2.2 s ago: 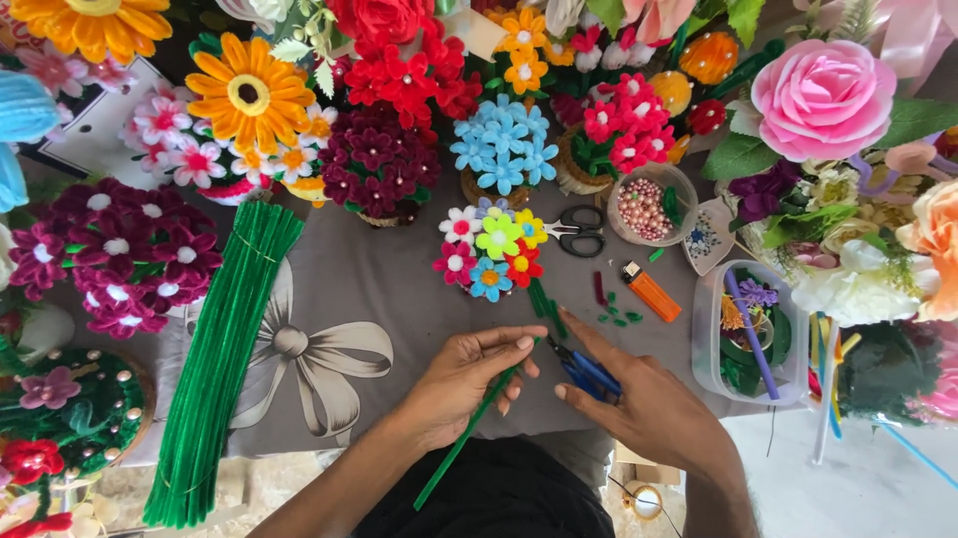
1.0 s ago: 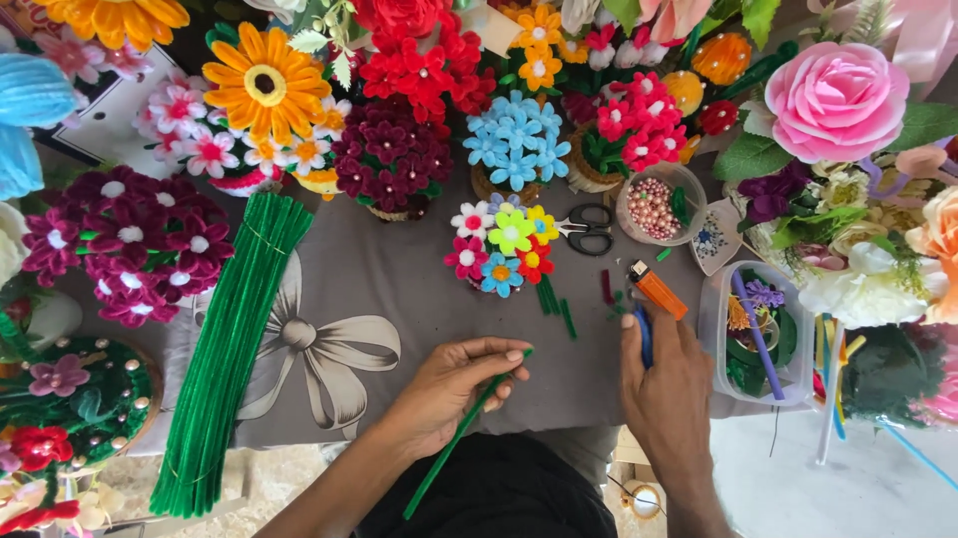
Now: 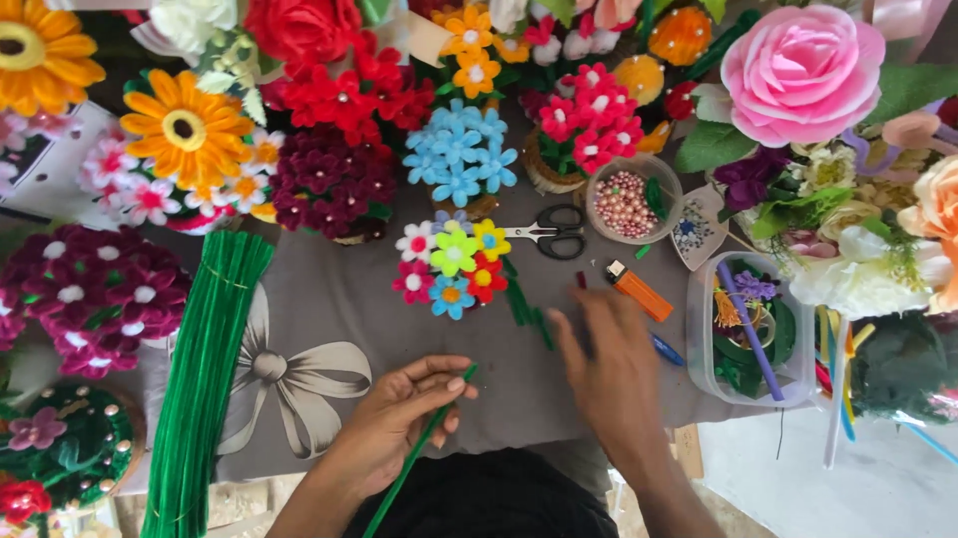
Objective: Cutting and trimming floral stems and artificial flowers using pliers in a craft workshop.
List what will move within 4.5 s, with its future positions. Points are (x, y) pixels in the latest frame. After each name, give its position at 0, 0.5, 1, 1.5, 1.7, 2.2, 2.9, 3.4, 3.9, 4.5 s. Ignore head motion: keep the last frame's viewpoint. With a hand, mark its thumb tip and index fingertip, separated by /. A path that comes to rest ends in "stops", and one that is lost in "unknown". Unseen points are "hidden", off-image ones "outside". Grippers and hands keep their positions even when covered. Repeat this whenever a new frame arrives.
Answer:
long green pipe cleaner: (419, 445) (425, 444) (405, 458) (403, 463) (413, 459) (429, 460) (458, 454) (499, 416) (501, 404) (506, 376)
short green pipe cleaner piece: (543, 329) (541, 324) (538, 319) (529, 294) (521, 296) (529, 297) (532, 294) (531, 346) (534, 346) (536, 337)
left hand: (461, 383)/(473, 367) (462, 388)/(473, 373) (444, 394)/(458, 377) (446, 398)/(459, 378) (453, 400)/(468, 383) (474, 403)/(485, 385) (504, 389)/(517, 394) (525, 349)/(536, 355) stops
right hand: (552, 319)/(569, 292) (530, 277)/(538, 275) (535, 343)/(547, 325) (531, 318)/(537, 307) (528, 316)/(528, 302) (535, 388)/(542, 366) (540, 316)/(547, 312) (534, 361)/(532, 371) (531, 362)/(526, 375) (538, 347)/(530, 337)

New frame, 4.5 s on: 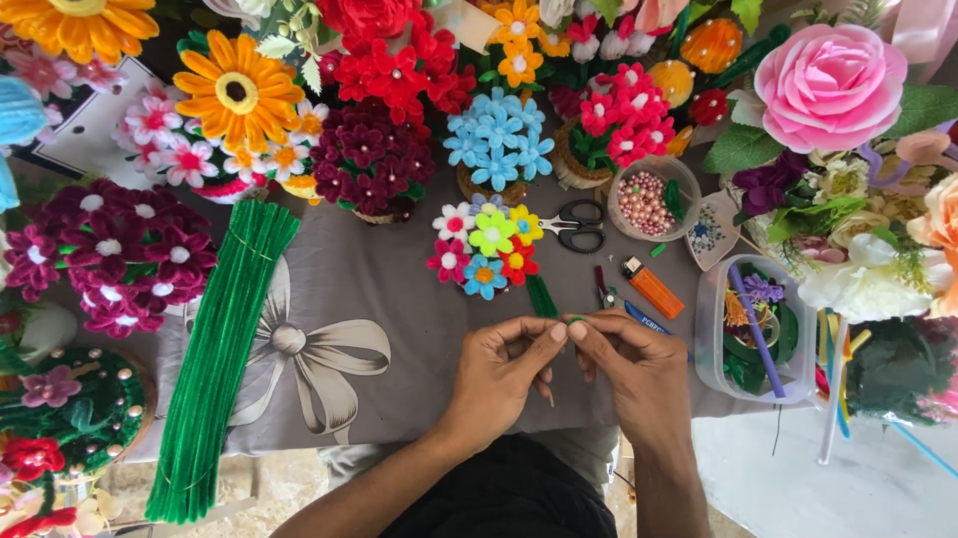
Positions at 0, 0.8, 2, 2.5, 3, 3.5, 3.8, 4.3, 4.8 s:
blue-handled cutting pliers: (632, 311) (632, 311) (632, 311) (626, 325) (595, 363) stops
long green pipe cleaner: (539, 356) (519, 379) (500, 376) (513, 367) (533, 329) (518, 336) (519, 335) (518, 334) (460, 356)
short green pipe cleaner piece: (570, 320) (564, 329) (555, 268) stops
left hand: (562, 331)/(573, 337) (547, 345)/(551, 352) (523, 347)/(522, 354) (539, 340)/(538, 349) (542, 331)/(542, 334) (540, 331)/(541, 338) (539, 331)/(542, 335) (544, 328)/(544, 334) (503, 354)/(507, 352)
right hand: (572, 329)/(564, 320) (587, 306)/(576, 305) (606, 368)/(660, 317) (609, 363)/(652, 325) (596, 381)/(591, 350) (591, 378)/(587, 363) (591, 376)/(590, 369) (584, 369)/(600, 381) (581, 373)/(593, 333)

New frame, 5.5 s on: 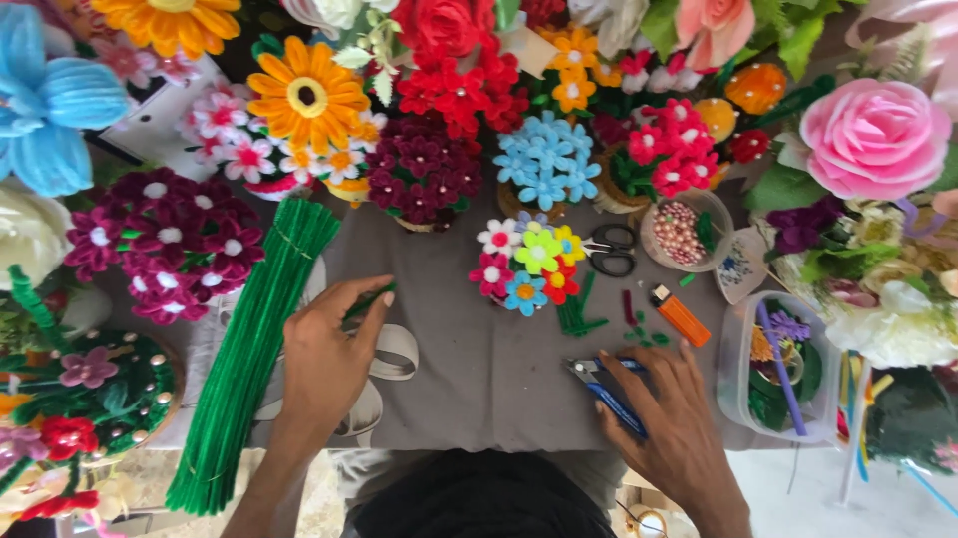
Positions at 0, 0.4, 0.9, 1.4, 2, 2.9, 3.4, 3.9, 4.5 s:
black-handled scissors: (600, 248) (600, 248) (600, 248) (600, 248) (603, 243) (655, 306) (654, 385) (641, 341) (644, 310)
long green pipe cleaner: (358, 306) (363, 308) (360, 290) (334, 314) stops
short green pipe cleaner piece: (590, 326) (590, 326) (573, 327) (553, 372) (554, 370) (574, 391) (620, 344) (622, 284) (638, 255)
left hand: (386, 297)/(391, 281) (379, 293)/(387, 278) (375, 286)/(372, 271) (551, 373)/(560, 385) (557, 357)/(562, 371) (578, 384)/(587, 391) (628, 354)/(633, 343) (630, 297)/(636, 277) (641, 265)/(648, 247)
right hand: (602, 408)/(604, 359) (599, 389)/(611, 347) (575, 342)/(574, 325) (566, 363)/(555, 354) (617, 255)/(614, 223) (658, 344)/(686, 334) (642, 419)/(632, 416) (632, 374)/(626, 371) (623, 335)/(636, 344)

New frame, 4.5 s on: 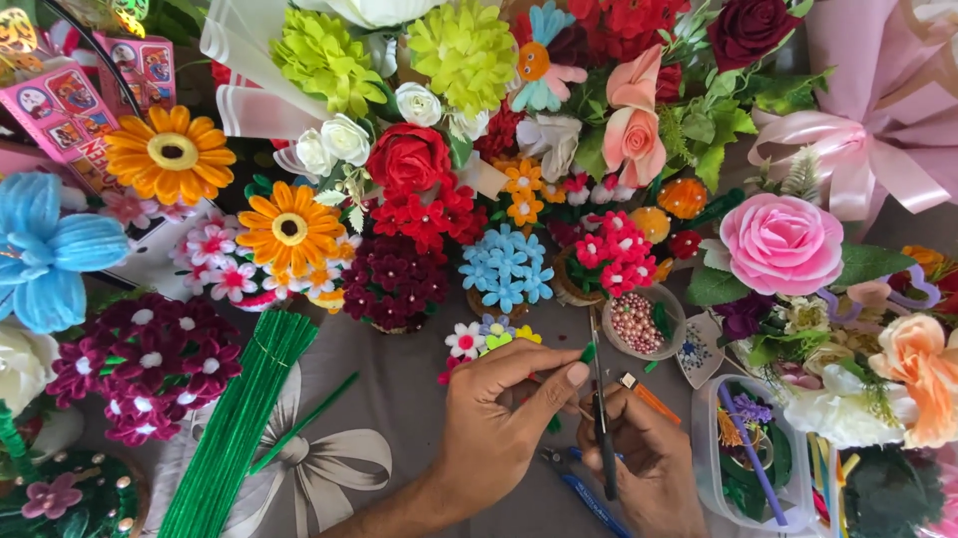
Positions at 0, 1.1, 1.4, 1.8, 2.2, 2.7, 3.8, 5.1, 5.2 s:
right hand: (581, 434)/(596, 442) (583, 438)/(608, 448) (577, 440)/(615, 456) (587, 449)/(614, 451) (584, 456)/(611, 455) (588, 457)/(610, 462) (577, 451)/(610, 455) (590, 446)/(620, 461) (590, 447)/(623, 461)

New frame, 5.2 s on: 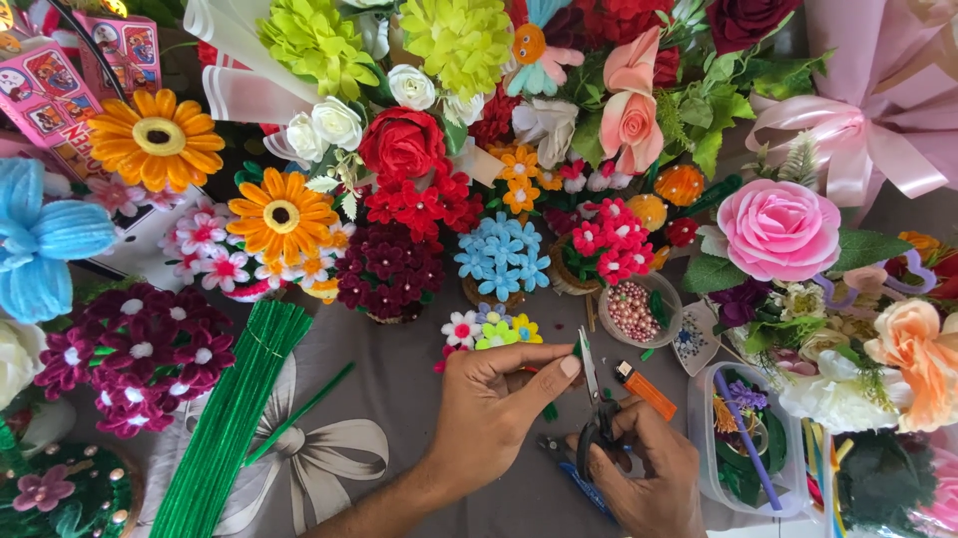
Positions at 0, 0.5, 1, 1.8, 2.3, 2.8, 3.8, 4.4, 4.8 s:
left hand: (571, 367)/(578, 346) (571, 367)/(579, 349) (576, 373)/(586, 353) (579, 377)/(583, 361) (576, 378)/(583, 357) (578, 378)/(583, 358) (582, 383)/(587, 362) stops
right hand: (586, 434)/(619, 448) (592, 433)/(617, 447) (583, 446)/(613, 454) (571, 447)/(620, 455) (585, 444)/(622, 460) (584, 446)/(623, 461) (581, 448)/(626, 468) (582, 449)/(619, 459) (595, 447)/(615, 457)

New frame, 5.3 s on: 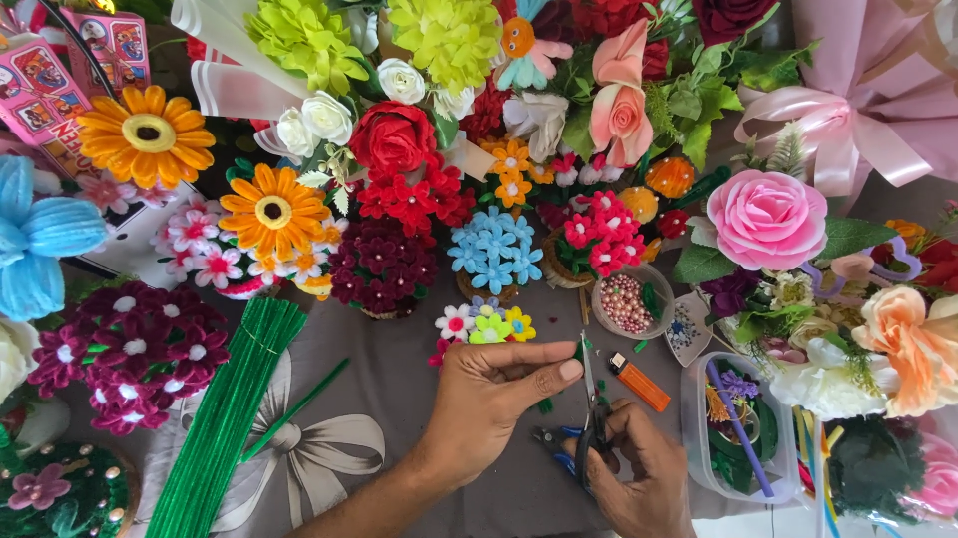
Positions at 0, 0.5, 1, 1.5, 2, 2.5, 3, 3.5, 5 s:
left hand: (570, 375)/(572, 343) (571, 375)/(573, 342) (577, 375)/(586, 358) (578, 375)/(587, 361) (573, 372)/(585, 357) (569, 375)/(574, 351) (571, 374)/(577, 350) (570, 374)/(580, 351) (580, 381)/(587, 359)

